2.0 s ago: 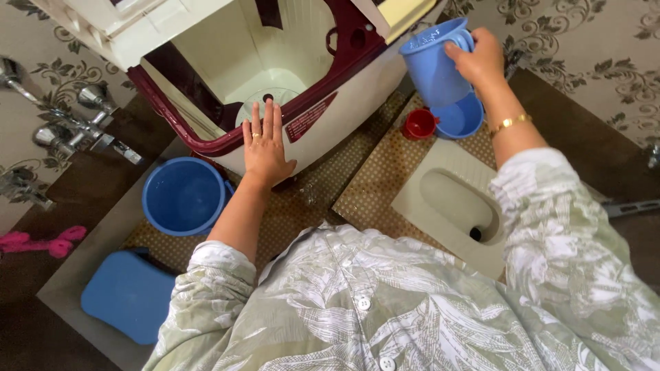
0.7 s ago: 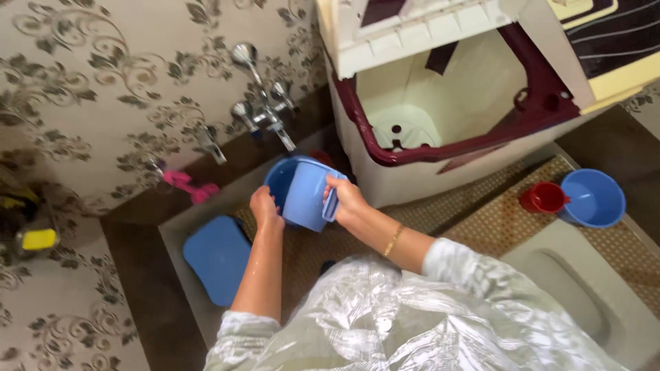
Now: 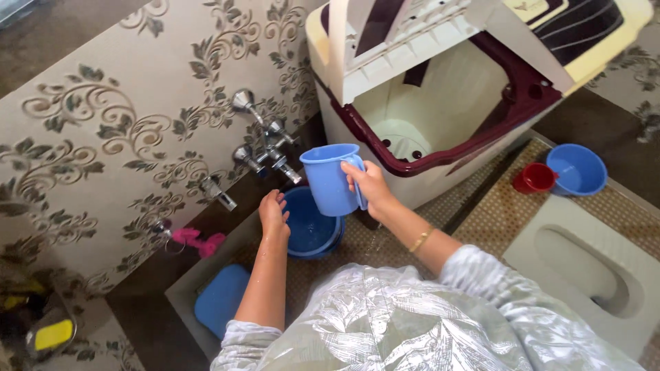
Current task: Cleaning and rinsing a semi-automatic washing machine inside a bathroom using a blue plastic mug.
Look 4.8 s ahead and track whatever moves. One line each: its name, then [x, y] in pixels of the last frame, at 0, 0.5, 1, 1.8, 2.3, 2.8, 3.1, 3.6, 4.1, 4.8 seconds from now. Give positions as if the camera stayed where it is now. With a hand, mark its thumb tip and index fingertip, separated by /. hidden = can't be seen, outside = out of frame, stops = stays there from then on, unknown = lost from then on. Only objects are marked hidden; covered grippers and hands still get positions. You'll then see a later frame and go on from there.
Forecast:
blue plastic mug: [332, 179] [436, 118] [337, 197] [310, 207] [298, 221] [334, 179] [447, 97] [579, 9] outside outside
left hand: [275, 192]/[278, 189] [310, 181]/[315, 181] [288, 231]/[298, 228] [282, 288]/[291, 286] [287, 275]/[295, 274] [289, 196]/[292, 191] [445, 118]/[432, 73] [591, 10]/outside outside outside
right hand: [348, 160]/[353, 168] [492, 119]/[475, 127] [355, 185]/[354, 190] [311, 224]/[311, 219] [308, 218]/[313, 223] [368, 172]/[365, 179] [490, 100]/[476, 110] [555, 31]/[566, 16] [555, 28]/outside outside

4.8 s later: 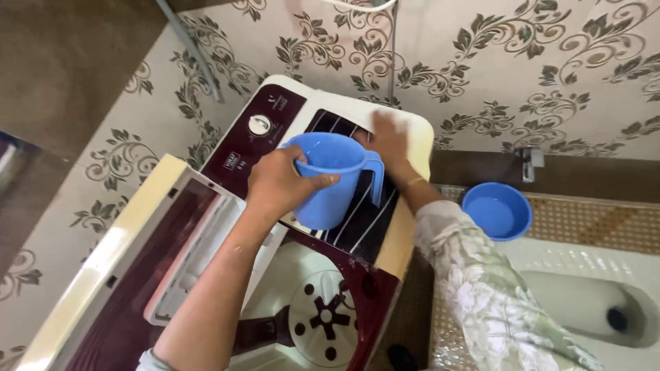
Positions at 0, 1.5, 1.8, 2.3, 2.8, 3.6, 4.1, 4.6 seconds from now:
blue plastic mug: [326, 179] outside outside [264, 338] outside [277, 334] outside outside
left hand: [335, 183]/[302, 171] outside/[164, 344] outside outside outside outside outside outside
right hand: [364, 141]/[377, 114] outside [253, 349]/[271, 362] [274, 313]/[287, 323] [235, 356]/[256, 364] [278, 326]/[282, 330] outside outside

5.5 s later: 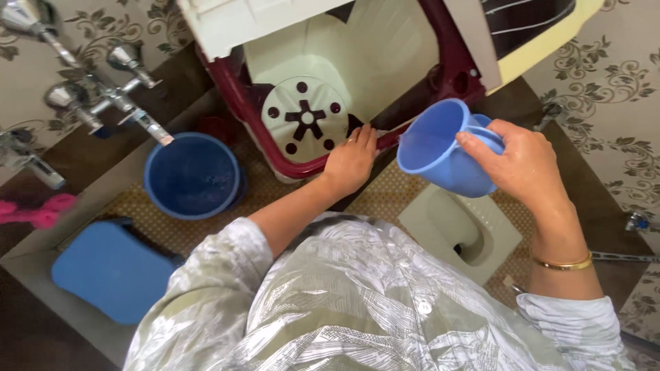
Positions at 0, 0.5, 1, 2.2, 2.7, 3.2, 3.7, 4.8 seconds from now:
blue plastic mug: [445, 148] [534, 103] [551, 103] [506, 68] [504, 47] [460, 52] [324, 87] [192, 170]
cream and maroon spin dryer lid: [534, 26] [534, 26] [534, 26] outside outside outside outside outside
left hand: [374, 152]/[370, 129] [447, 112]/[460, 82] [450, 115]/[462, 79] [507, 100]/[468, 90] [507, 84]/[461, 80] [468, 86]/[424, 83] [345, 127]/[303, 129] [128, 270]/[143, 265]
right hand: [462, 137]/[478, 142] [547, 82]/[567, 91] [566, 75]/[580, 83] [565, 38]/[554, 38] unknown

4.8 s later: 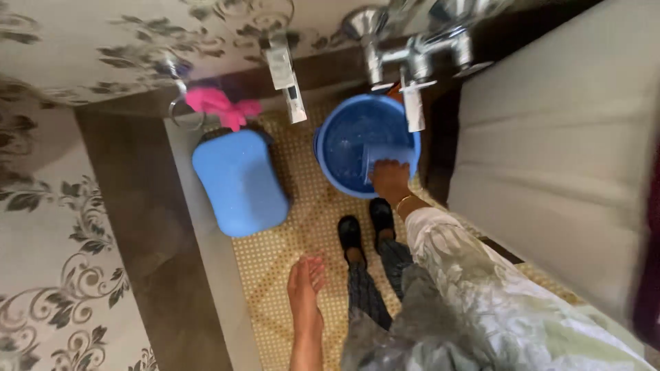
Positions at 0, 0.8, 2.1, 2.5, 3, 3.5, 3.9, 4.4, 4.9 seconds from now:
blue plastic mug: [386, 163] [377, 159] outside outside outside hidden hidden hidden outside
left hand: [305, 261]/[314, 257] [510, 88]/[503, 51] outside outside outside outside unknown
right hand: [369, 178]/[379, 173] [407, 169]/[403, 176] outside outside unknown

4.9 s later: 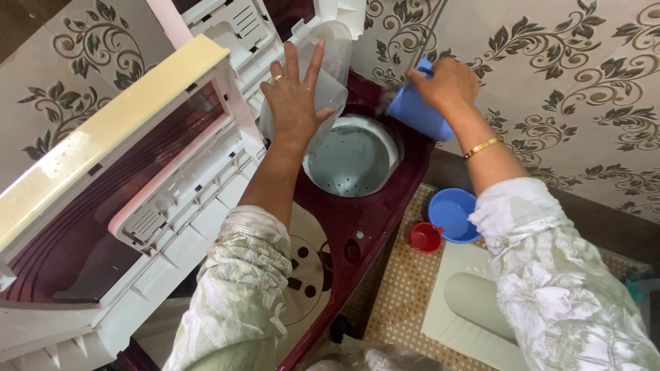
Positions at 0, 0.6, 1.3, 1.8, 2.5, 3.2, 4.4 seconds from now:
blue plastic mug: [423, 105] [467, 153] [417, 203] [365, 113] outside outside outside
round perforated spin tub cover: [307, 88] [310, 102] [338, 142] stops
left hand: [330, 113]/[320, 41] [335, 129]/[334, 63] [355, 202]/[359, 175] [314, 223]/[303, 198] outside outside outside
right hand: [408, 77]/[434, 84] [450, 120]/[474, 123] [424, 176]/[432, 180] [333, 89]/[358, 79] outside outside outside

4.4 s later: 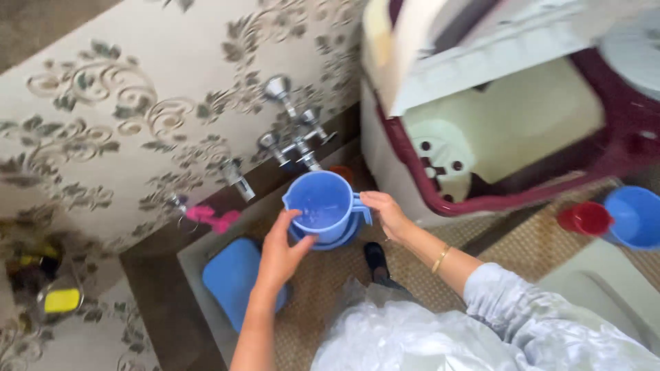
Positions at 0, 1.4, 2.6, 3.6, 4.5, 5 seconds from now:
blue plastic mug: [322, 207] outside outside outside outside outside
left hand: [316, 237]/[296, 209] outside/[645, 78] outside/[638, 59] outside/[591, 2] outside outside
right hand: [363, 194]/[354, 195] outside outside outside outside outside

